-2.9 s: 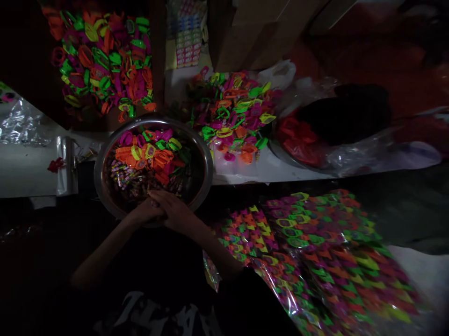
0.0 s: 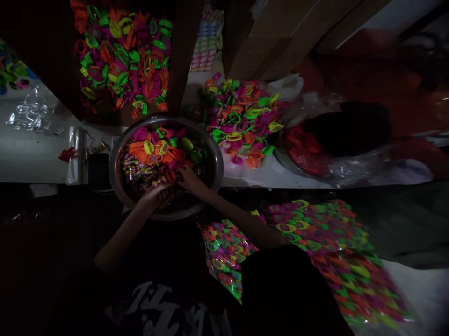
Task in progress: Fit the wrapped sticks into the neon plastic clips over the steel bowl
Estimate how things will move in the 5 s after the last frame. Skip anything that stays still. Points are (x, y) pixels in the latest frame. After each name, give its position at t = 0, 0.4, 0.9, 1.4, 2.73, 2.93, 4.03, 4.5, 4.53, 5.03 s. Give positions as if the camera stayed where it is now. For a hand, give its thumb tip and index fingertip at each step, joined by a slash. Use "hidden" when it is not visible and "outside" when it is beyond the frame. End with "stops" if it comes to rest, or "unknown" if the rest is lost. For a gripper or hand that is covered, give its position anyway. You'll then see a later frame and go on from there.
bunch of wrapped sticks: (166, 193) (166, 193) (165, 188) (161, 182) (156, 190) (152, 182) (156, 183) (161, 187) (162, 188) (165, 194)
orange plastic clip: hidden hidden hidden hidden hidden hidden (173, 180) (181, 186) (181, 187) (184, 192)
right hand: (178, 182)/(172, 169) (181, 178)/(178, 171) (171, 188)/(168, 181) (164, 167)/(162, 168) (158, 205)/(149, 182) (169, 173)/(169, 169) (172, 183)/(172, 179) (173, 191)/(174, 187) (173, 192)/(174, 188) (179, 198)/(172, 189)

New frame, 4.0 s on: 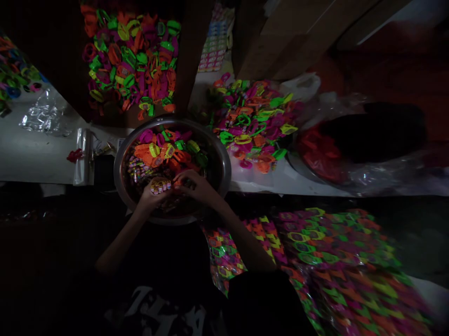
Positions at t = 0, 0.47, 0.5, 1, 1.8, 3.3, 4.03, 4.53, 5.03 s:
bunch of wrapped sticks: (161, 186) (165, 191) (166, 192) (169, 197) (171, 200) (166, 190) (177, 197) hidden hidden
orange plastic clip: (177, 184) (186, 190) (186, 191) (189, 197) (191, 199) hidden hidden hidden hidden
left hand: (173, 191)/(165, 181) (177, 197)/(171, 186) (177, 198)/(172, 187) (175, 202)/(176, 194) (177, 204)/(177, 197) (181, 194)/(173, 185) (192, 207)/(184, 183) (184, 201)/(193, 184) (197, 204)/(204, 175)
right hand: (176, 187)/(177, 183) (177, 195)/(179, 191) (177, 196)/(178, 192) (183, 203)/(176, 192) (185, 205)/(176, 197) (168, 210)/(163, 189) (169, 208)/(163, 195) unknown

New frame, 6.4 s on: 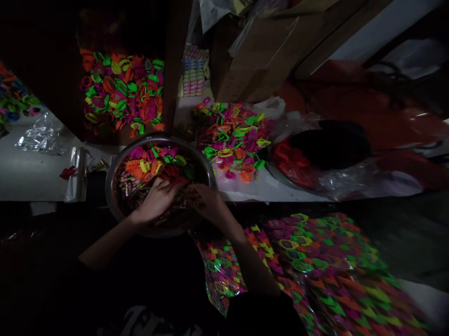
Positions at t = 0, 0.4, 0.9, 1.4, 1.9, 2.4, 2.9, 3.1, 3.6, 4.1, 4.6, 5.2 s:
bunch of wrapped sticks: (192, 197) (190, 201) (187, 209) (241, 176) (204, 186) (202, 197) (189, 203) (187, 203) (189, 214) (239, 176) (200, 187) (196, 194)
magenta plastic clip: hidden hidden hidden hidden hidden (178, 194) (175, 197) (183, 194) (202, 186) (222, 178) (233, 173) (233, 173)
orange plastic clip: hidden hidden hidden hidden hidden hidden hidden hidden hidden (174, 171) (174, 177) (168, 191)
left hand: (175, 193)/(181, 185) (172, 194)/(176, 191) (175, 206)/(177, 205) (172, 183)/(170, 181) (179, 185)/(176, 179) (184, 195)/(180, 190) (176, 196)/(174, 194) (174, 195)/(176, 191) (178, 214)/(179, 204) (175, 177)/(171, 170) (166, 175)/(166, 175) (178, 195)/(175, 190)
right hand: (194, 201)/(184, 189) (191, 203)/(181, 195) (191, 212)/(180, 210) (225, 179)/(226, 174) (199, 192)/(198, 181) (198, 198)/(194, 188) (195, 200)/(187, 194) (193, 200)/(185, 195) (191, 217)/(185, 215) (224, 175)/(230, 173) (190, 189)/(190, 182) (189, 196)/(185, 185)

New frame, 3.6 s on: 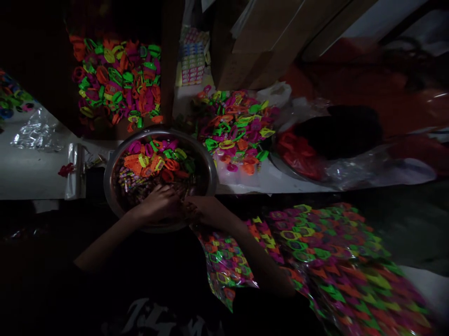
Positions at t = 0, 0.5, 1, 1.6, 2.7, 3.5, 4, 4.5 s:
bunch of wrapped sticks: (189, 209) (240, 168) (199, 181) (196, 189) (189, 200) (186, 207) (233, 185) (222, 178)
magenta plastic clip: (202, 180) (222, 171) (234, 166) stops
orange plastic clip: hidden (173, 165) (173, 172) (167, 186) hidden hidden (194, 180) hidden
left hand: (178, 209)/(179, 199) (175, 171)/(170, 164) (164, 170)/(165, 170) (177, 190)/(174, 185) (167, 198)/(170, 197) (171, 202)/(171, 201) (172, 182)/(177, 178) (175, 175)/(178, 174)
right hand: (191, 212)/(184, 210) (225, 168)/(230, 166) (189, 184)/(189, 177) (188, 191)/(184, 180) (184, 206)/(175, 197) (189, 209)/(179, 205) (217, 187)/(215, 186) (208, 177)/(209, 173)

